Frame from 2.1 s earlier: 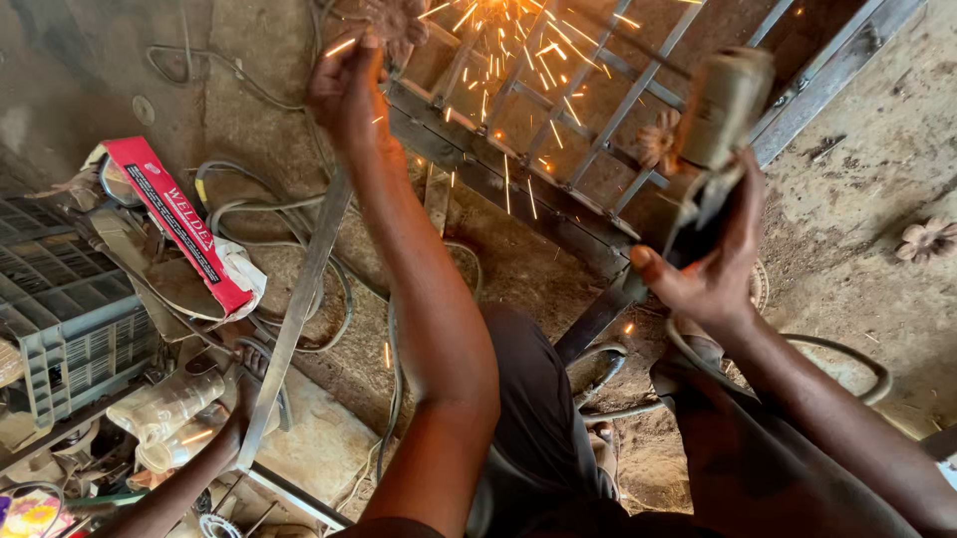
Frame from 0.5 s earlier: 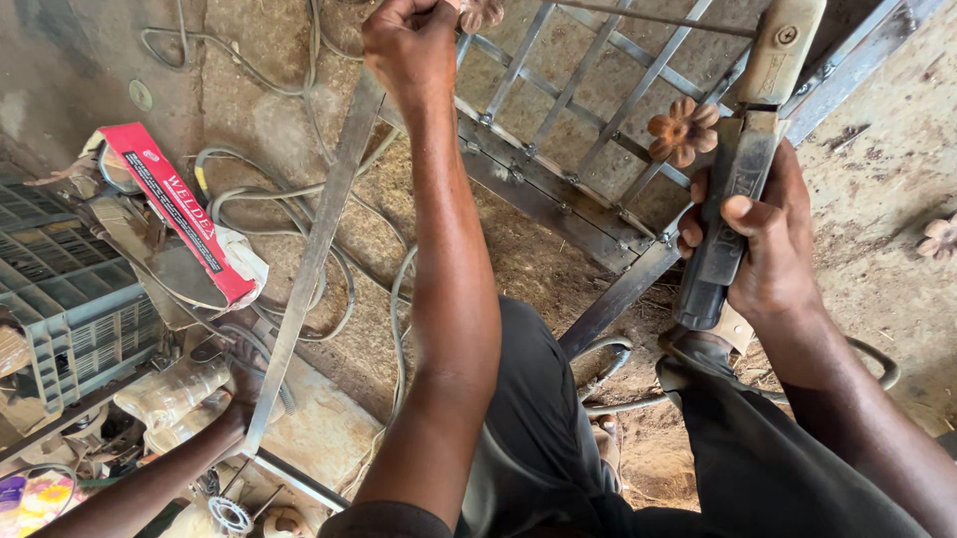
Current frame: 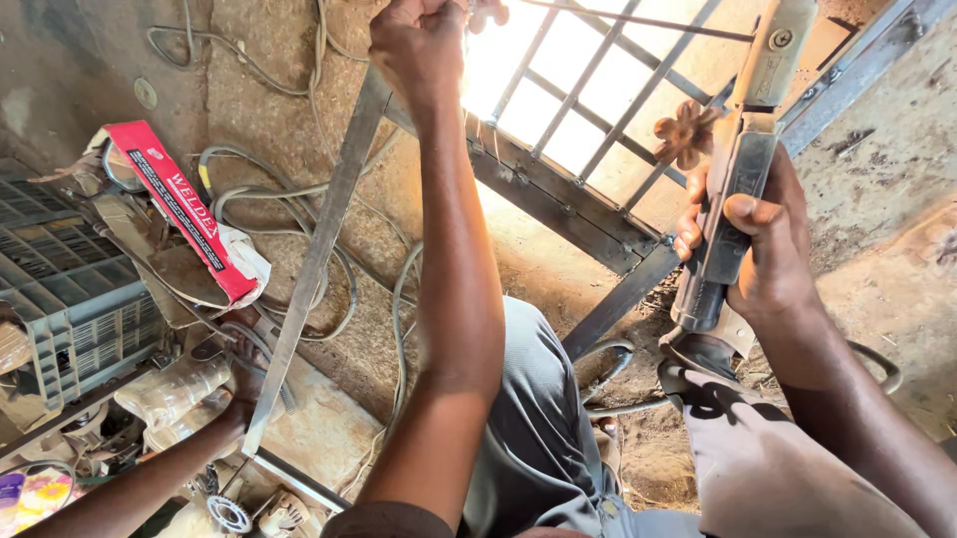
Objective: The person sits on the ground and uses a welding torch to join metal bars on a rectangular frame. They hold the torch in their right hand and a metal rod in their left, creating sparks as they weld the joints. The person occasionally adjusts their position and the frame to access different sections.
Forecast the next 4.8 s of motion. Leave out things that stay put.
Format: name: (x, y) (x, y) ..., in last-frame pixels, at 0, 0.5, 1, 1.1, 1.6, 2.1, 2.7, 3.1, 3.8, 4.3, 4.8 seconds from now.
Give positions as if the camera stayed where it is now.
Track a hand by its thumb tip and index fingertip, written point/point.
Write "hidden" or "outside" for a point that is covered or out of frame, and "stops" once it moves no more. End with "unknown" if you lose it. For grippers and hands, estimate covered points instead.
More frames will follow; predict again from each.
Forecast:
welding electrode holder: (748, 146) (768, 152) (753, 156) (765, 152) (730, 161) (712, 162) (740, 161) (775, 157) (777, 157) outside outside
copper-colored metal flower ornament: (484, 12) (482, 14) (474, 18) (481, 17) (479, 21) (479, 22) (480, 17) (478, 17) (473, 14) (468, 1) (471, 21)
left hand: outside (443, 4)/(444, 2) outside/(440, 4) outside/(439, 6) outside/(443, 13) outside/(470, 11) (443, 3)/(443, 3) outside/(439, 2) outside/(439, 2) outside outside
right hand: (734, 199)/(728, 144) (717, 210)/(777, 144) (705, 219)/(751, 143) (706, 212)/(766, 134) (680, 220)/(717, 148) (673, 225)/(700, 158) (700, 207)/(740, 147) (723, 216)/(761, 159) (720, 222)/(766, 156) (892, 284)/(956, 212) outside

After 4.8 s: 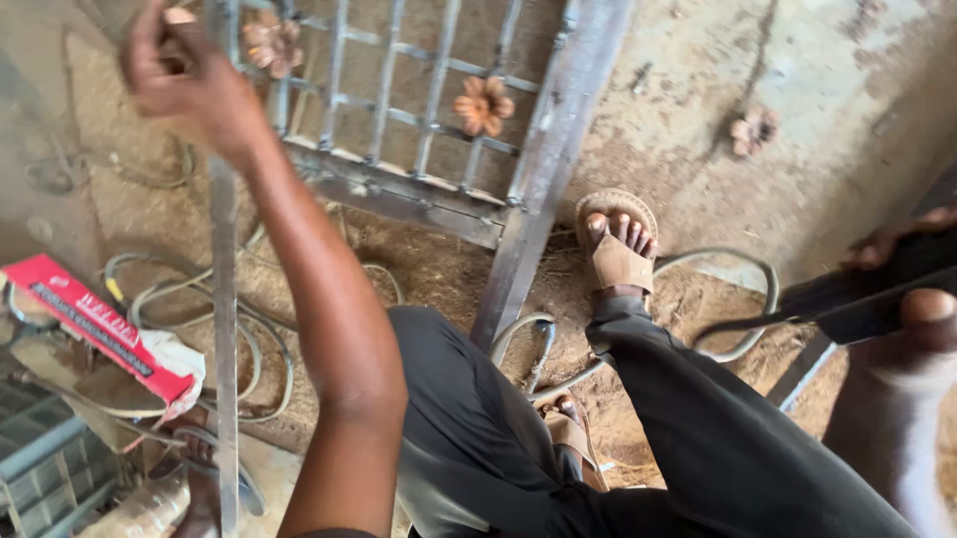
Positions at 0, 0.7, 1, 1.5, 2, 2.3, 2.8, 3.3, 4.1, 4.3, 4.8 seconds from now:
welding electrode holder: (905, 276) (677, 129) (564, 110) (565, 117) (566, 113) (562, 114) (564, 115) (561, 112) (560, 107) (558, 107) (550, 105)
left hand: (178, 21)/(167, 13) (554, 232)/(564, 199) (568, 242)/(555, 217) (555, 228)/(552, 212) (561, 227)/(549, 197) (557, 230)/(550, 202) (560, 229)/(553, 199) (560, 229)/(544, 192) (559, 228)/(541, 190) (563, 231)/(545, 192) (555, 240)/(558, 200)
right hand: (920, 307)/(913, 261) (622, 224)/(702, 98) (537, 193)/(588, 71) (539, 207)/(591, 83) (551, 197)/(592, 82) (546, 203)/(592, 93) (540, 199)/(594, 86) (540, 198)/(589, 84) (537, 196)/(587, 79) (530, 207)/(584, 83) (552, 197)/(598, 103)

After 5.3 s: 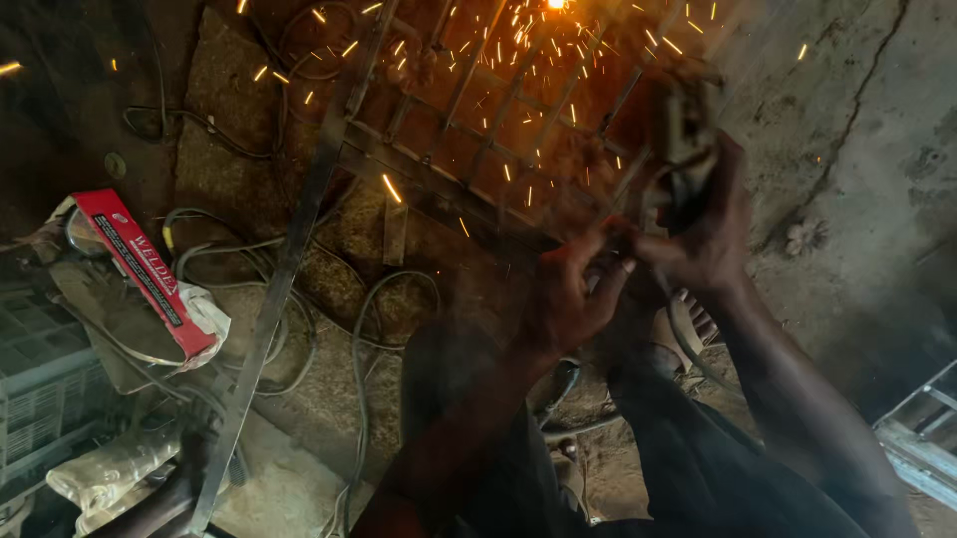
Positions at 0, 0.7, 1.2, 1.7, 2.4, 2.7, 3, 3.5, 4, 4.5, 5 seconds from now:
welding electrode holder: (682, 146) (724, 105) (717, 94) (715, 95) (711, 95) (710, 95) (712, 94) (716, 94) stops
left hand: (626, 265)/(622, 216) (665, 291)/(644, 198) (665, 287)/(641, 196) (663, 293)/(643, 199) (663, 290)/(641, 195) (659, 291)/(643, 196) (660, 291)/(645, 198) (661, 291)/(646, 198) (659, 291)/(645, 194) (659, 292)/(646, 196) (665, 285)/(641, 196)
right hand: (620, 219)/(702, 129) (661, 169)/(749, 82) (655, 155)/(743, 71) (659, 161)/(745, 78) (650, 157)/(731, 76) (657, 161)/(738, 71) (654, 152)/(733, 78) (654, 157)/(737, 81) (654, 155)/(741, 76) (653, 156)/(735, 81) (658, 148)/(734, 82)

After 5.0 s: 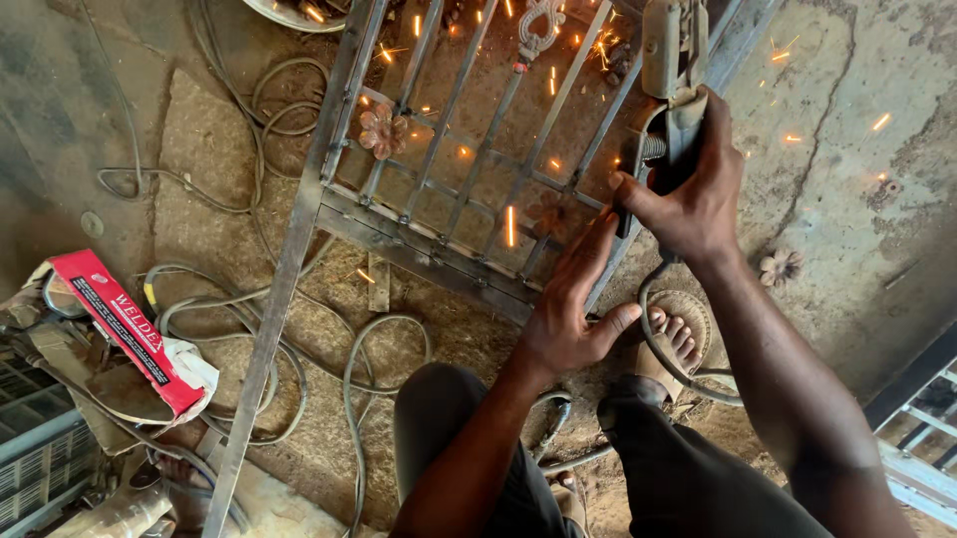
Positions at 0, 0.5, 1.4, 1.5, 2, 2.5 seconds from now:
welding electrode holder: (673, 111) (680, 123) outside outside outside outside
copper-colored metal flower ornament: (779, 267) (779, 267) (779, 267) (779, 267) (794, 236) (791, 214)
left hand: (640, 304)/(608, 216) (637, 307)/(606, 219) (687, 328)/(696, 301) (733, 292)/(747, 256) (779, 258)/(792, 205) (786, 241)/(777, 203)
right hand: (618, 169)/(687, 95) (622, 180)/(703, 105) outside outside outside outside

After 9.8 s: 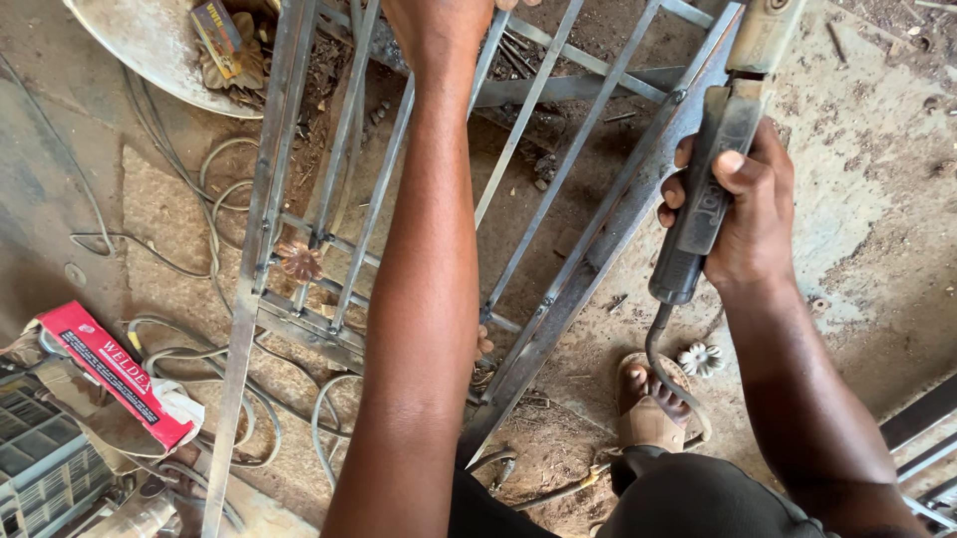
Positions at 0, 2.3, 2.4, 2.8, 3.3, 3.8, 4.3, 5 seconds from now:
welding electrode holder: (730, 131) (711, 132) (711, 132) (696, 132) (674, 126) (676, 118) (673, 118) (735, 125)
right hand: (721, 154)/(717, 108) (715, 154)/(688, 113) (706, 156)/(692, 115) (666, 176)/(695, 119) (625, 176)/(672, 123) (627, 174)/(672, 108) (624, 176)/(670, 112) (700, 168)/(730, 116)

